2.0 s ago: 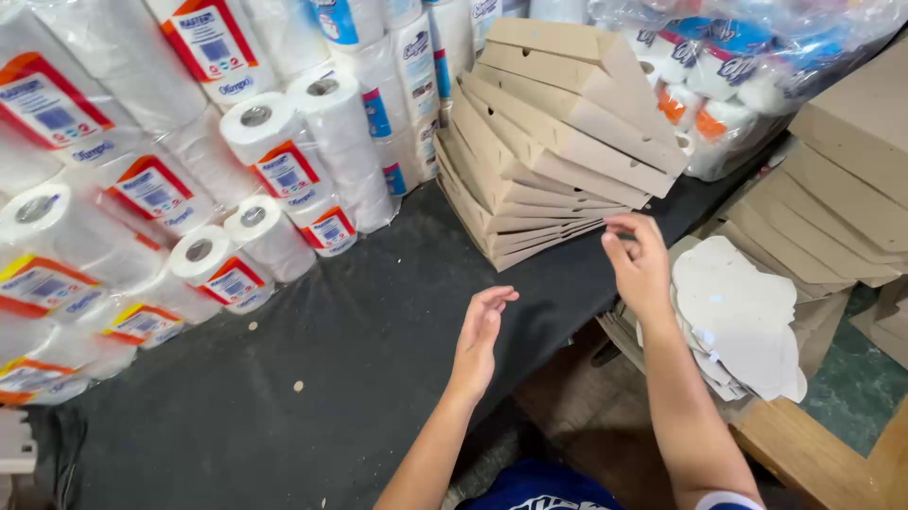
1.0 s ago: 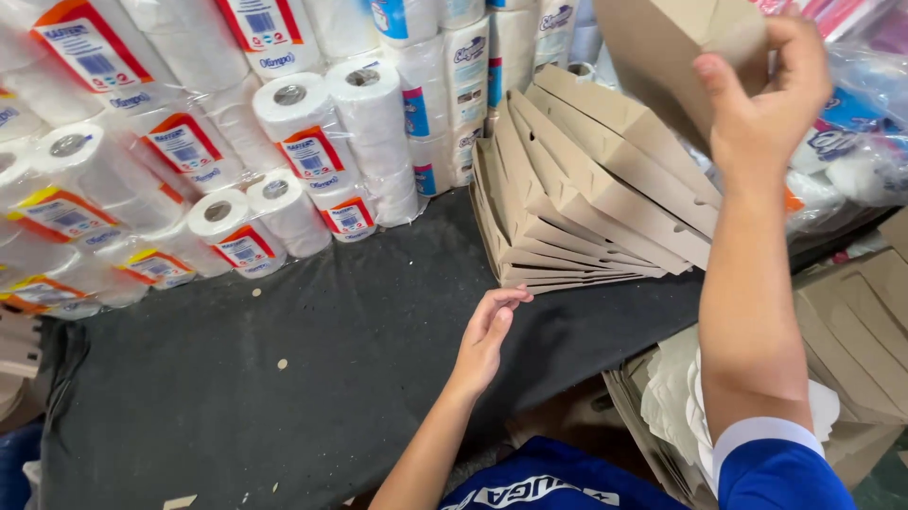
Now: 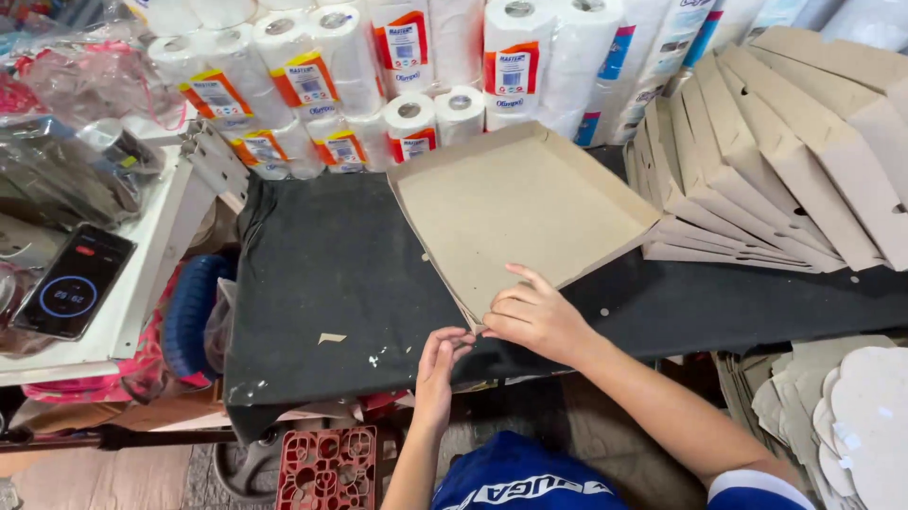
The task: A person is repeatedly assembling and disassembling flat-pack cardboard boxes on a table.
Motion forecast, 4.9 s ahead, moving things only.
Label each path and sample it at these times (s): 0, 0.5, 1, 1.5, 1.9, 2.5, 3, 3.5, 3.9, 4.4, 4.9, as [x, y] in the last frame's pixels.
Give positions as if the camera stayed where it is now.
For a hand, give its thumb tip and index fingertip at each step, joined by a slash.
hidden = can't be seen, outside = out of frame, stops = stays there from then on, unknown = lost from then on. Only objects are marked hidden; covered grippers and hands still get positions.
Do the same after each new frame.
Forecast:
brown cardboard box tray: [518, 213] [491, 269] [480, 270] [476, 274] [476, 276] [464, 274] [444, 274] [442, 278] [441, 281] [440, 281] [422, 285]
left hand: [446, 340]/[467, 334] [439, 362]/[439, 349] [458, 360]/[454, 359] [491, 365]/[484, 367] [489, 373]/[484, 370] [422, 356]/[421, 354] [397, 334]/[414, 326] [494, 348]/[495, 347] [501, 347]/[500, 349] [491, 350]/[496, 350] [431, 374]/[429, 377]
right hand: [479, 327]/[493, 321] [463, 364]/[468, 360] [478, 365]/[479, 359] [498, 380]/[500, 374] [502, 382]/[507, 379] [562, 328]/[565, 307] [527, 330]/[524, 322] [517, 348]/[517, 346] [510, 349]/[511, 349] [517, 350]/[520, 348] [517, 322]/[518, 312]

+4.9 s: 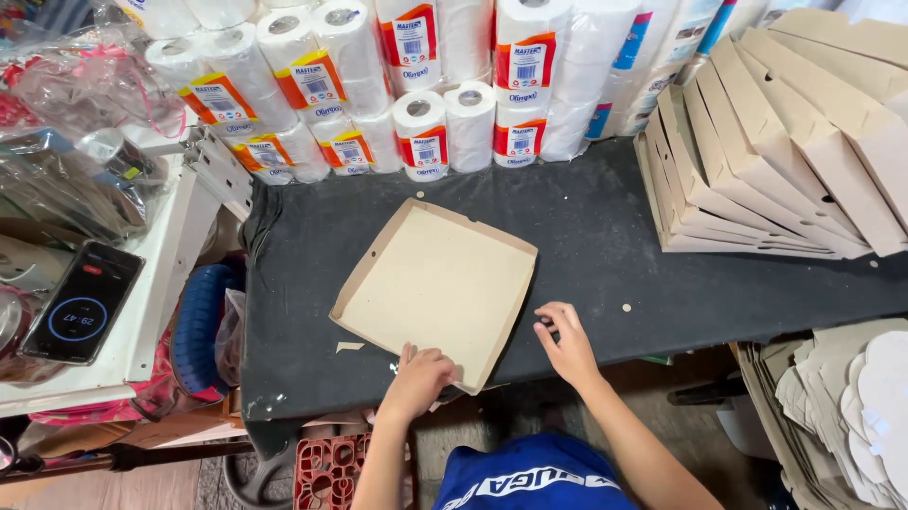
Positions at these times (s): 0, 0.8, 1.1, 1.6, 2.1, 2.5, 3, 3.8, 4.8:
brown cardboard box tray: [437, 290] [422, 288] [424, 293] [425, 291] [424, 292] [430, 292] [432, 294] [427, 299] [414, 294]
left hand: [453, 381]/[451, 384] [460, 341]/[457, 330] [505, 335]/[504, 332] [509, 326]/[508, 327] [512, 320]/[506, 324] [515, 328]/[509, 329] [515, 297]/[496, 293] [492, 327]/[511, 296] [500, 331]/[498, 335]
right hand: [537, 325]/[537, 314] [523, 311]/[520, 309] [524, 319]/[518, 302] [523, 315]/[524, 307] [521, 316]/[525, 305] [538, 311]/[530, 293] [532, 324]/[525, 328] [518, 359]/[505, 360] [515, 323]/[512, 323]

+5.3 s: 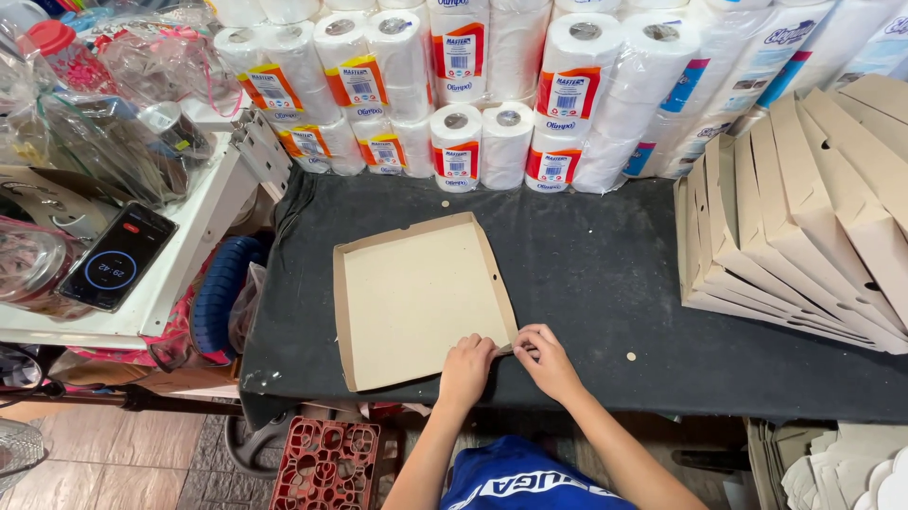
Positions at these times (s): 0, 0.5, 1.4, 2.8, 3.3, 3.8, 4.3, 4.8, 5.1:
brown cardboard box tray: [423, 300] [417, 310] [440, 315] [436, 318] [433, 315] [434, 342] [397, 343] [381, 333] [380, 333]
left hand: [497, 350]/[490, 354] [498, 336]/[485, 330] [484, 379]/[503, 369] [524, 369]/[515, 364] [488, 372]/[494, 371] [473, 420]/[488, 421] [406, 438]/[415, 434] [371, 409]/[381, 409] [376, 410]/[386, 410]
right hand: [515, 348]/[515, 348] [497, 384]/[496, 388] [555, 333]/[548, 326] [550, 348]/[541, 326] [558, 340]/[535, 332] [524, 319]/[514, 309] [506, 311]/[496, 309] [502, 308]/[498, 303] [499, 308]/[489, 303]

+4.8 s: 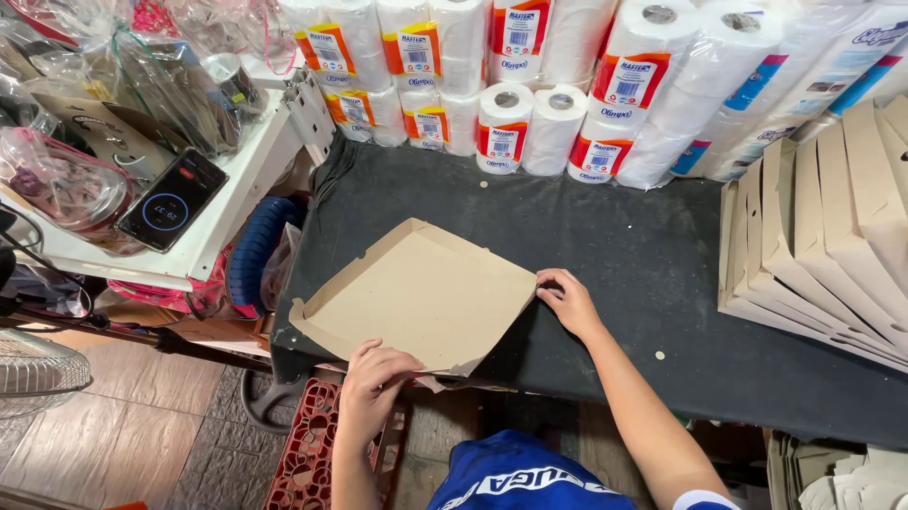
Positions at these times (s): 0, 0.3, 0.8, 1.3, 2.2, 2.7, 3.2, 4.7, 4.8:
brown cardboard box tray: [420, 299] [418, 299] [419, 295] [491, 290] [484, 299] [485, 292] [453, 247] [447, 257] [444, 250]
left hand: [409, 368]/[420, 369] [413, 370]/[423, 371] [394, 361]/[405, 362] [359, 338]/[357, 337] [398, 277]/[380, 258] [396, 322]/[386, 291] [382, 295]/[366, 275] [392, 191]/[376, 185] [385, 180]/[372, 182]
right hand: [538, 289]/[534, 283] [535, 289]/[525, 283] [547, 283]/[538, 281] [640, 263]/[639, 262] [577, 326]/[573, 312] [571, 312]/[576, 294] [546, 259]/[555, 243] [512, 191]/[530, 189] [511, 178]/[518, 188]

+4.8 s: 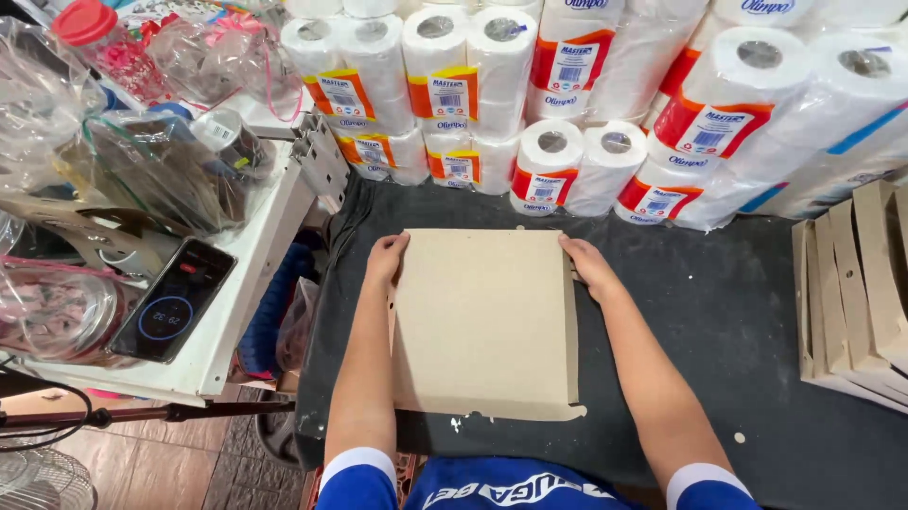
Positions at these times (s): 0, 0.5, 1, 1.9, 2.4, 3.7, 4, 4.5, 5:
brown cardboard box tray: [484, 322] [475, 327] [455, 318] [440, 308] stops
left hand: [408, 233]/[392, 232] [400, 237]/[386, 230] [382, 236]/[372, 221] [446, 274]/[424, 256] [454, 359]/[425, 334] [696, 474]/[684, 434] [861, 480]/[850, 436] outside outside
right hand: [555, 234]/[560, 239] [538, 232]/[548, 231] [509, 239]/[516, 221] [502, 320]/[502, 297] [494, 361]/[492, 334] [761, 452]/[763, 430] outside outside outside

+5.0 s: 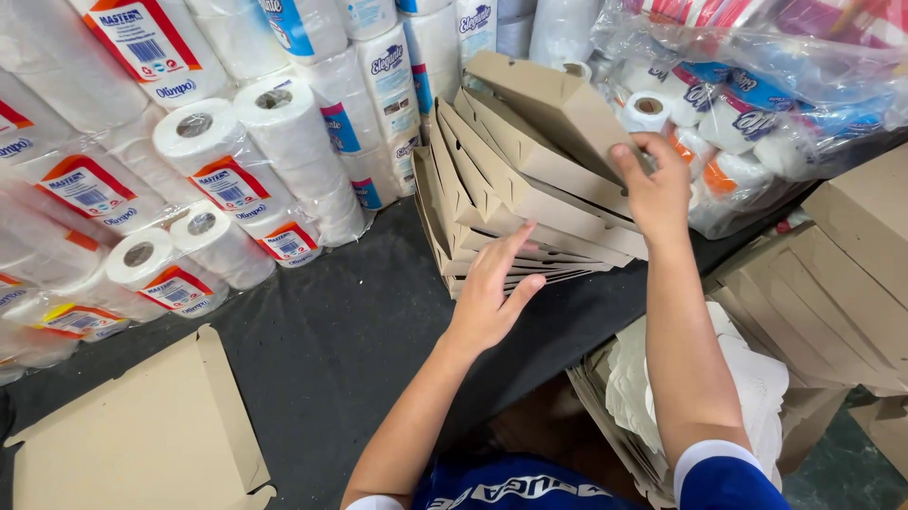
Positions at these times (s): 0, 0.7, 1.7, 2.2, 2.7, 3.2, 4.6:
brown cardboard box tray: [560, 113] [384, 210] [304, 390] [299, 393] [312, 386] [318, 384] [305, 392]
left hand: [543, 277]/[532, 225] [316, 354]/[346, 288] [229, 480]/[220, 458] [340, 440]/[342, 436] [418, 415]/[415, 415] [414, 412]/[408, 415] [262, 500]/[253, 494]
right hand: [610, 149]/[612, 144] [481, 327]/[482, 309] [302, 485]/[308, 476] [398, 407]/[391, 402] [428, 403]/[427, 390] [436, 401]/[430, 388] [239, 497]/[237, 485]

